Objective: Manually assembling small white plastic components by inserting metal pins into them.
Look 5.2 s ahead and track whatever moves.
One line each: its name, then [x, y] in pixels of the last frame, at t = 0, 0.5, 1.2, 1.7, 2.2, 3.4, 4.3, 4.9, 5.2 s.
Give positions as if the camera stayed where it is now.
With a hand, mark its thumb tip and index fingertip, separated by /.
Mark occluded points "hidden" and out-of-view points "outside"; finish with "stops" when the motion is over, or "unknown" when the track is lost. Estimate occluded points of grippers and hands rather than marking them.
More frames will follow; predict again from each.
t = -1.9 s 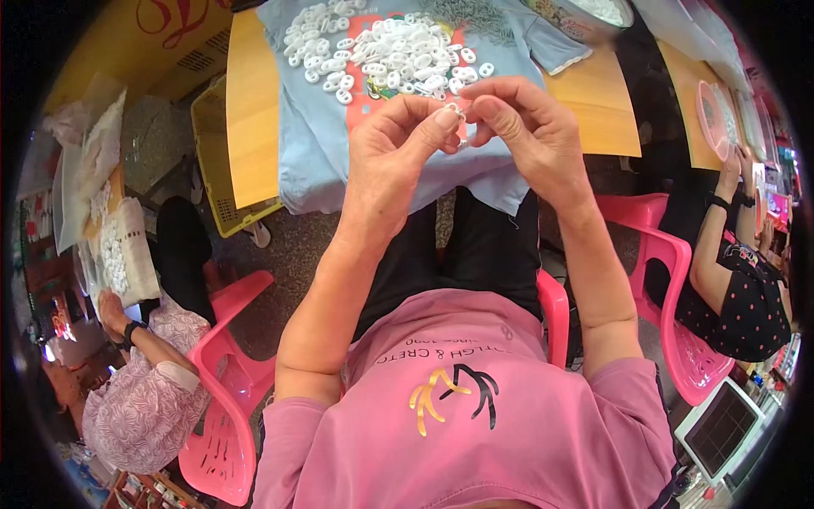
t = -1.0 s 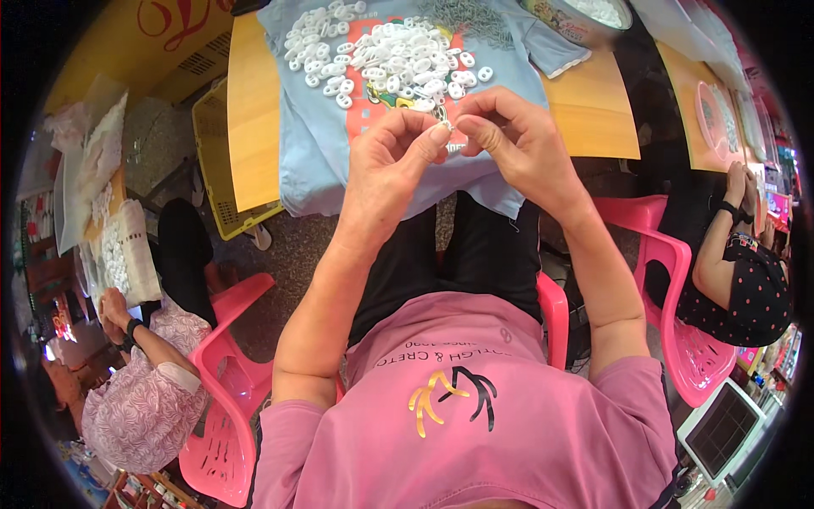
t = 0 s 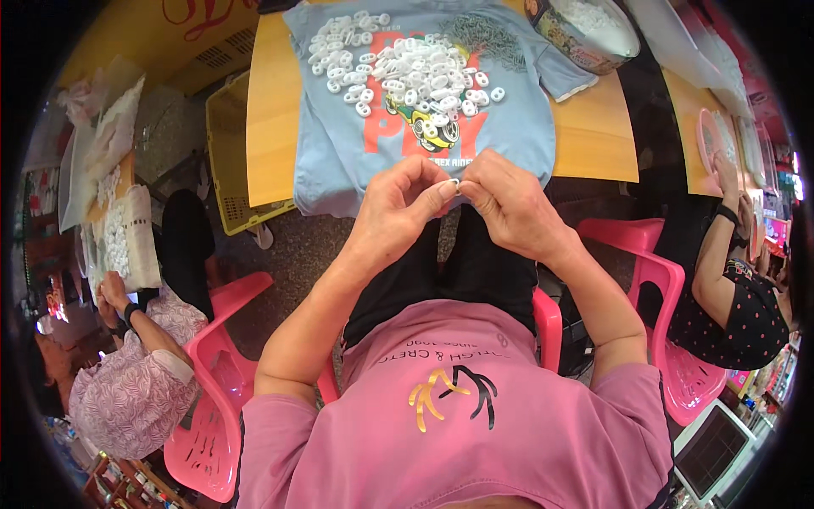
small white plastic insert: [455, 182] [418, 155] [395, 144] [429, 123] [440, 125] [449, 137] hidden hidden hidden
white oval two-hole plastic shell: hidden hidden hidden [450, 118] [454, 119] [452, 125] [404, 160] hidden hidden
left hand: [453, 185]/[447, 188] [416, 160]/[416, 165] [396, 147]/[397, 151] [428, 126]/[427, 130] [438, 127]/[436, 134] [447, 142]/[444, 136] [401, 159]/[421, 146] [262, 108]/[247, 89] [404, 133]/[409, 114]
right hand: [465, 184]/[473, 186] [452, 143]/[450, 141] [428, 106]/[422, 92] [466, 110]/[442, 107] [467, 118]/[451, 107] [470, 128]/[453, 107] [437, 168]/[437, 111] [474, 120]/[471, 111] [464, 115]/[465, 105]

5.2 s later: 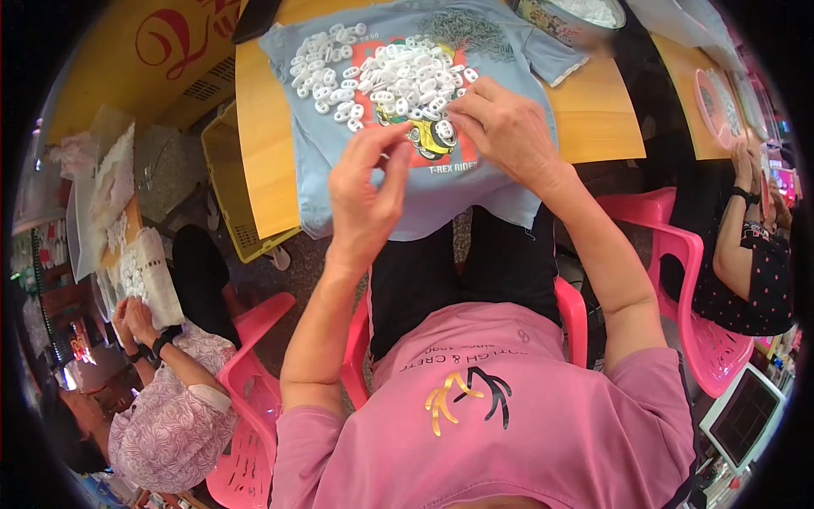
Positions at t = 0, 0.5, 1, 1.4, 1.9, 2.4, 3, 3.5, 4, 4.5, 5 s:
small white plastic insert: hidden [455, 123] [475, 118] [471, 116] [450, 119] [440, 118] [433, 109] [450, 122] [458, 132] stops
thin metal spring pin: hidden hidden hidden hidden hidden hidden hidden [458, 114] [465, 125] [464, 129] [448, 130]
left hand: [401, 147]/[403, 126] [452, 133]/[451, 124] [465, 131]/[473, 119] [466, 121]/[463, 111] [444, 124]/[441, 117] [438, 120]/[435, 116] [428, 113]/[428, 112] [447, 126]/[445, 124] [456, 138]/[453, 135] [453, 138]/[451, 136] [459, 143]/[453, 143]
right hand: [460, 116]/[460, 107] [467, 127]/[467, 120] [491, 110]/[483, 118] [484, 114]/[482, 116] [475, 56]/[478, 52] [469, 54]/[473, 49] [469, 47]/[463, 39] [473, 108]/[459, 113] [480, 114]/[465, 121] [476, 120]/[464, 124] [475, 129]/[466, 133]

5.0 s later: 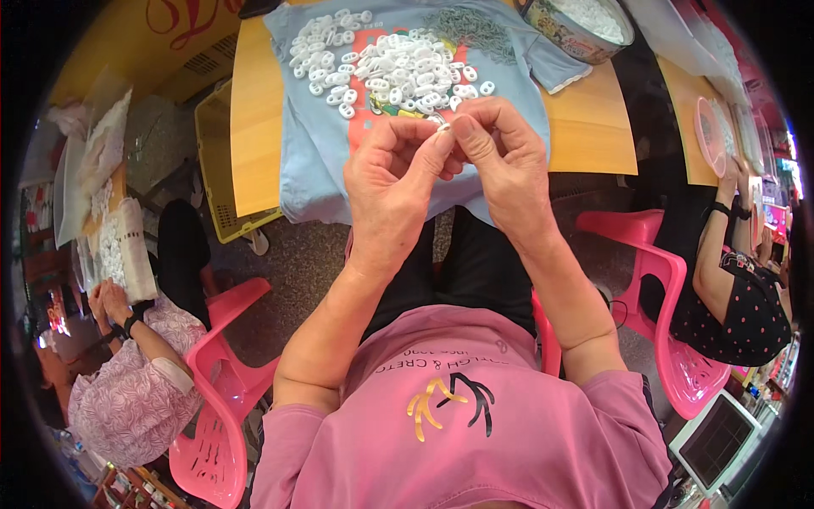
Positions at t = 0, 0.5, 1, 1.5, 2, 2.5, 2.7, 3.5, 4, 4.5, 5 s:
small white plastic insert: [444, 129] [441, 129] [450, 161] [445, 162] [431, 156] [391, 147] [393, 140] [432, 126] [451, 135] [465, 143] [461, 143]
white oval two-hole plastic shell: hidden hidden hidden hidden hidden [430, 123] [436, 121] [465, 120] [484, 128] [486, 137] [478, 136]
left hand: [446, 133]/[440, 134] [437, 131]/[436, 131] [451, 165]/[446, 163] [441, 164]/[439, 164] [429, 160]/[430, 158] [386, 149]/[388, 148] [391, 143]/[390, 142] [427, 130]/[428, 122] [445, 138]/[444, 132] [462, 147]/[459, 145] [461, 146]/[456, 146]
right hand: [463, 121]/[455, 126] [460, 127]/[462, 125] [467, 159]/[467, 163] [460, 164]/[469, 159] [443, 156]/[447, 158] [437, 128]/[444, 116] [440, 120]/[445, 110] [482, 120]/[464, 100] [503, 126]/[471, 108] [504, 134]/[476, 115] [494, 136]/[474, 118]

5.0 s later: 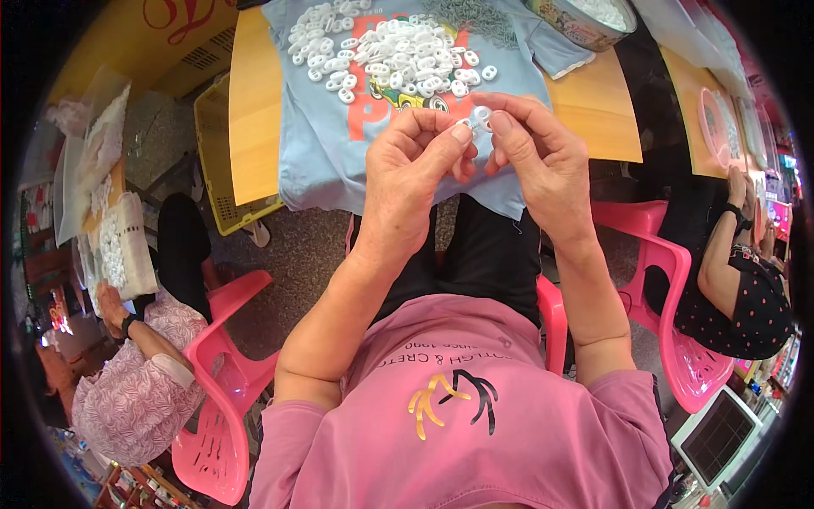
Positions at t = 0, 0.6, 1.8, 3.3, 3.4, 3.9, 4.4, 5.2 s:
white oval two-hole plastic shell: [482, 118] [470, 117] [415, 148] hidden hidden hidden hidden hidden
left hand: [466, 127]/[460, 129] [459, 127]/[457, 127] [417, 153]/[445, 138] [457, 114]/[457, 103] [457, 109]/[456, 100] [449, 105]/[448, 95] [456, 123]/[458, 110] [460, 122]/[464, 111]
right hand: [498, 118]/[478, 100] [485, 123]/[471, 102] [431, 148]/[448, 89] [473, 110]/[468, 102] [476, 105]/[470, 96] [495, 66]/[492, 56] [495, 41]/[500, 38] [493, 42]/[489, 35]

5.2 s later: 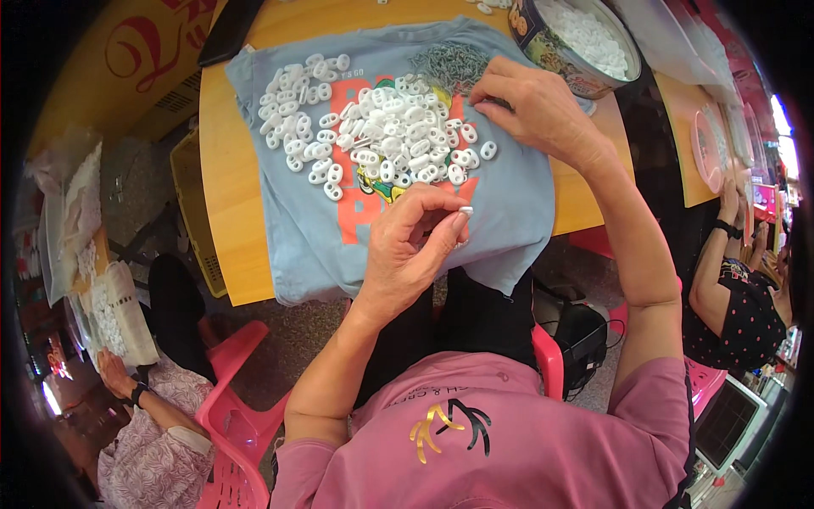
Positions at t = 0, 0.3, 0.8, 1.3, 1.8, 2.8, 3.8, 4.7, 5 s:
small white plastic insert: [466, 210] [466, 208] [464, 207] [451, 188] [458, 203] [475, 226] [456, 207] [470, 218] [481, 248]
thin metal spring pin: hidden hidden hidden hidden [467, 194] [485, 220] [465, 199] [479, 224] [490, 256]
left hand: [458, 218]/[463, 207] [459, 217]/[463, 208] [459, 214]/[462, 205] [450, 198]/[447, 186] [459, 216]/[452, 204] [478, 240]/[464, 232] [456, 213]/[452, 210] [466, 223]/[463, 221] [479, 256]/[476, 253]
right hand: [489, 104]/[485, 95] [479, 100]/[480, 93] [467, 101]/[470, 92] [491, 116]/[479, 100] [485, 194]/[470, 193] [505, 211]/[485, 220] [485, 196]/[470, 197] [488, 219]/[491, 221] [491, 243]/[498, 243]

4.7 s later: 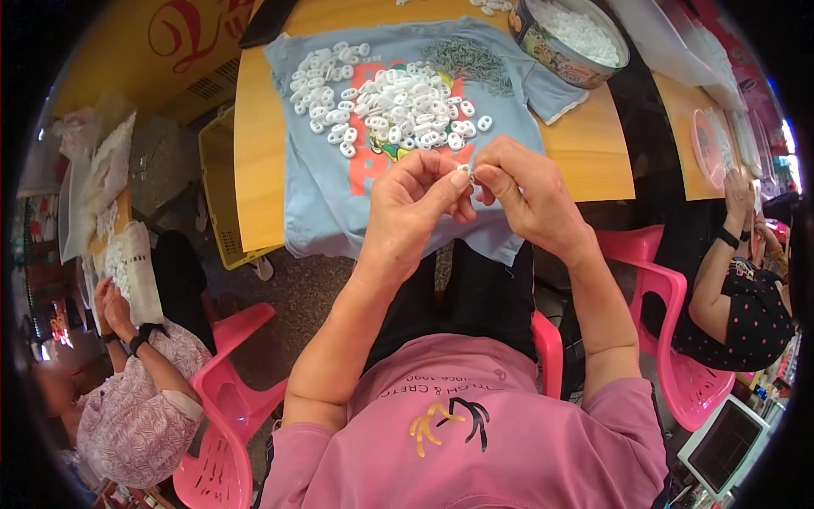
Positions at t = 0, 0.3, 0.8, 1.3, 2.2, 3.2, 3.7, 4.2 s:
small white plastic insert: [464, 169] [473, 193] [451, 193] [435, 202] hidden hidden hidden hidden
thin metal spring pin: [472, 174] [481, 201] hidden hidden hidden hidden hidden hidden
white oval two-hole plastic shell: hidden hidden hidden hidden hidden hidden [458, 142] [416, 152]
left hand: [460, 171]/[459, 173] [470, 198]/[469, 199] [447, 199]/[447, 197] [434, 208]/[435, 206] [217, 156]/[216, 146] [186, 221]/[194, 210] unknown
right hand: [480, 169]/[483, 174] [481, 189]/[489, 190] [462, 191]/[468, 195] [444, 198]/[449, 200] [483, 115]/[483, 107] [433, 181]/[428, 175] [467, 143]/[466, 133] [437, 156]/[433, 141]

